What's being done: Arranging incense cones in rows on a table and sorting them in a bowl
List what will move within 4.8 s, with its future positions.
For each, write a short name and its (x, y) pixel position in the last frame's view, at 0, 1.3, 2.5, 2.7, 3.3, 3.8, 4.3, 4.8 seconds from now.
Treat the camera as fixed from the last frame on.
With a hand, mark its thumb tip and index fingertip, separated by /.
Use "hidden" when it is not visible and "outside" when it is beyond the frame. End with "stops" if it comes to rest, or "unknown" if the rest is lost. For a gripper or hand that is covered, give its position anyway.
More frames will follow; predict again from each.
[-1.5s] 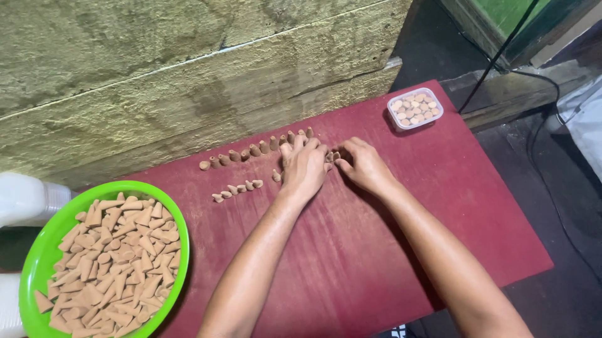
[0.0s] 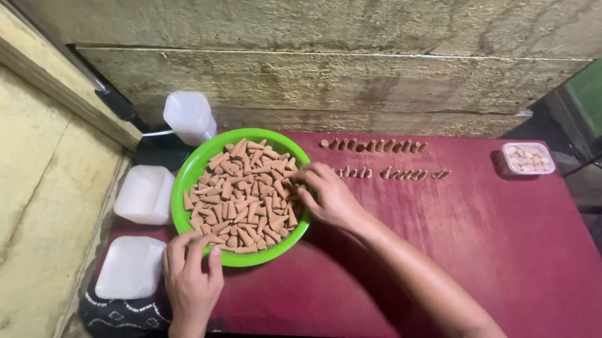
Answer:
brown incense cone: hidden hidden (213, 193) (211, 195) (223, 198) (276, 239) (395, 238) (465, 178)
brown incense cone: hidden hidden hidden hidden (269, 201) (334, 218) (468, 244) (504, 187)
left hand: (215, 247)/(210, 238) (209, 212)/(213, 190) (199, 199)/(206, 189) (201, 198)/(206, 191) (226, 206)/(222, 199) (277, 239)/(277, 232) (403, 242)/(401, 237) (468, 185)/(473, 178)
right hand: (300, 189)/(293, 176) (265, 213)/(261, 207) (233, 223)/(229, 220) (238, 223)/(242, 217) (275, 196)/(271, 191) (336, 222)/(333, 207) (466, 248)/(467, 245) (495, 193)/(498, 185)

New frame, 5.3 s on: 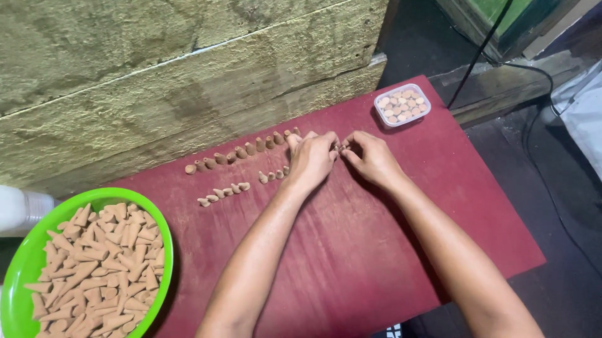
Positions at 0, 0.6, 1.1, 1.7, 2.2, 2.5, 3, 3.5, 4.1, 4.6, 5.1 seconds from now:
left hand: (335, 156)/(336, 151) (333, 158)/(335, 151) (332, 158)/(334, 152) (330, 163)/(331, 150) (267, 265)/(255, 273) outside/(190, 337) outside/(69, 327) (72, 288)/(61, 279) (69, 278)/(55, 281) (30, 303)/(22, 305) (40, 300)/(21, 303)
right hand: (344, 154)/(344, 146) (341, 157)/(339, 147) (340, 155)/(340, 148) (347, 158)/(344, 142) (348, 194)/(358, 217) (235, 258)/(245, 258) (88, 276)/(89, 229) (101, 307)/(118, 301) (90, 307)/(103, 306) outside (86, 275)/(84, 274)

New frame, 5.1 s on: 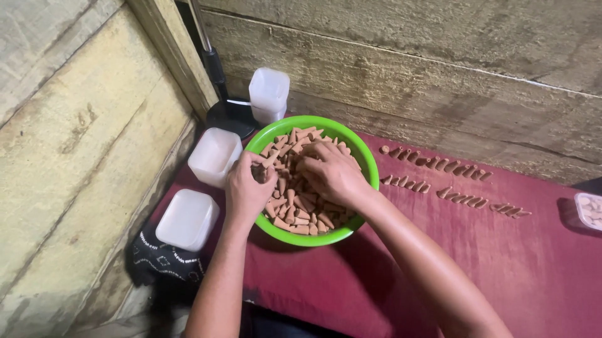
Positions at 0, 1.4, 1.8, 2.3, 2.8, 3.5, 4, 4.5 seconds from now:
brown incense cone: (270, 160) (275, 186) (355, 241) (425, 249) (529, 236) (534, 212) (524, 210) (524, 211)
brown incense cone: hidden (369, 210) (466, 266) (525, 282) (568, 252) (541, 216) (533, 213) (527, 215)
left hand: (270, 169)/(261, 163) (269, 191)/(276, 184) (348, 246)/(356, 244) (420, 254)/(423, 245) (526, 244)/(531, 238) (527, 219)/(527, 213) (517, 219)/(517, 213) (516, 219)/(516, 214)
right hand: (306, 174)/(306, 173) (367, 213)/(364, 205) (464, 269)/(460, 265) (527, 285)/(529, 274) (564, 253)/(567, 247) (538, 220)/(541, 214) (528, 219)/(531, 214) (524, 219)/(526, 212)

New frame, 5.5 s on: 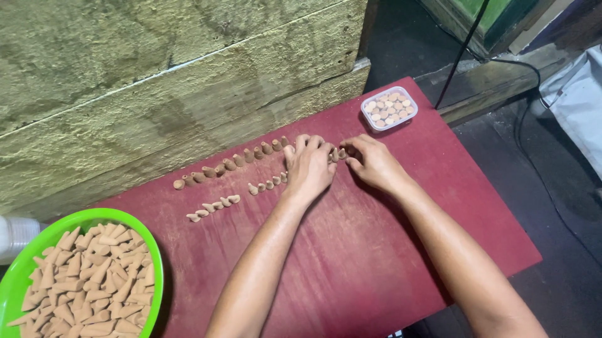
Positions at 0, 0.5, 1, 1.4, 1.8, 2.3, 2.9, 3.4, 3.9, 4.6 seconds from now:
left hand: (333, 165)/(333, 155) (299, 192)/(299, 179) (189, 331)/(196, 320) outside outside outside/(49, 330) (88, 283)/(83, 252) (56, 295)/(41, 295) outside/(17, 330) outside
right hand: (347, 161)/(341, 146) (371, 174)/(367, 164) (301, 250)/(300, 261) (158, 285)/(157, 278) (65, 308)/(61, 271) (106, 297)/(85, 290) (145, 264)/(119, 257) (152, 266)/(129, 260) (109, 239)/(116, 230) outside

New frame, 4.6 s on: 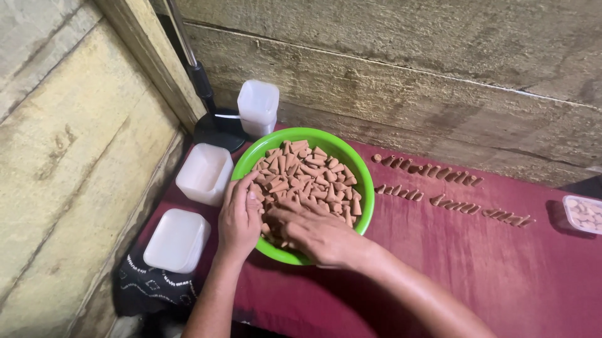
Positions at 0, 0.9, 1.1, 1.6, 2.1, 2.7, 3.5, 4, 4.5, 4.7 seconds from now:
brown incense cone: hidden hidden hidden hidden hidden (298, 200) (383, 254) (395, 265) (375, 198) (374, 196)
brown incense cone: hidden hidden hidden hidden hidden (343, 188) (422, 250) (422, 250) (415, 238) (412, 213)
left hand: (249, 191)/(256, 170) (278, 191)/(279, 185) (280, 186)/(281, 186) (302, 214)/(311, 214) (306, 190)/(308, 186) (300, 205)/(301, 194) (376, 257)/(383, 252) (391, 269)/(394, 264) (380, 203)/(380, 196) (377, 200)/(377, 193)
right hand: (286, 241)/(290, 235) (320, 196)/(325, 193) (304, 185)/(301, 182) (347, 172)/(342, 169) (339, 186)/(337, 179) (342, 190)/(336, 181) (420, 253)/(415, 245) (420, 254)/(417, 245) (415, 242)/(415, 235) (409, 222)/(411, 212)

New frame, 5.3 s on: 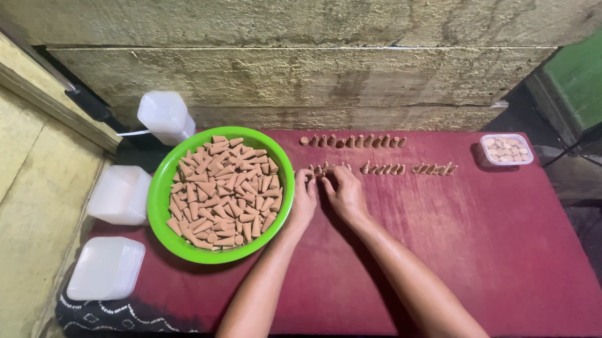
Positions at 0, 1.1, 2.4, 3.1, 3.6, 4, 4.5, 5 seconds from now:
left hand: (314, 179)/(312, 175) (323, 219)/(306, 187) (315, 252)/(316, 231) (180, 238)/(188, 222) (191, 227)/(187, 204) (225, 174)/(223, 159) (236, 186)/(236, 168) (222, 223)/(234, 207)
right hand: (325, 181)/(325, 174) (331, 193)/(331, 180) (331, 185)/(330, 176) (235, 191)/(240, 157) (226, 214)/(215, 205) (262, 178)/(256, 184) (256, 178)/(252, 187) (253, 183)/(249, 188)

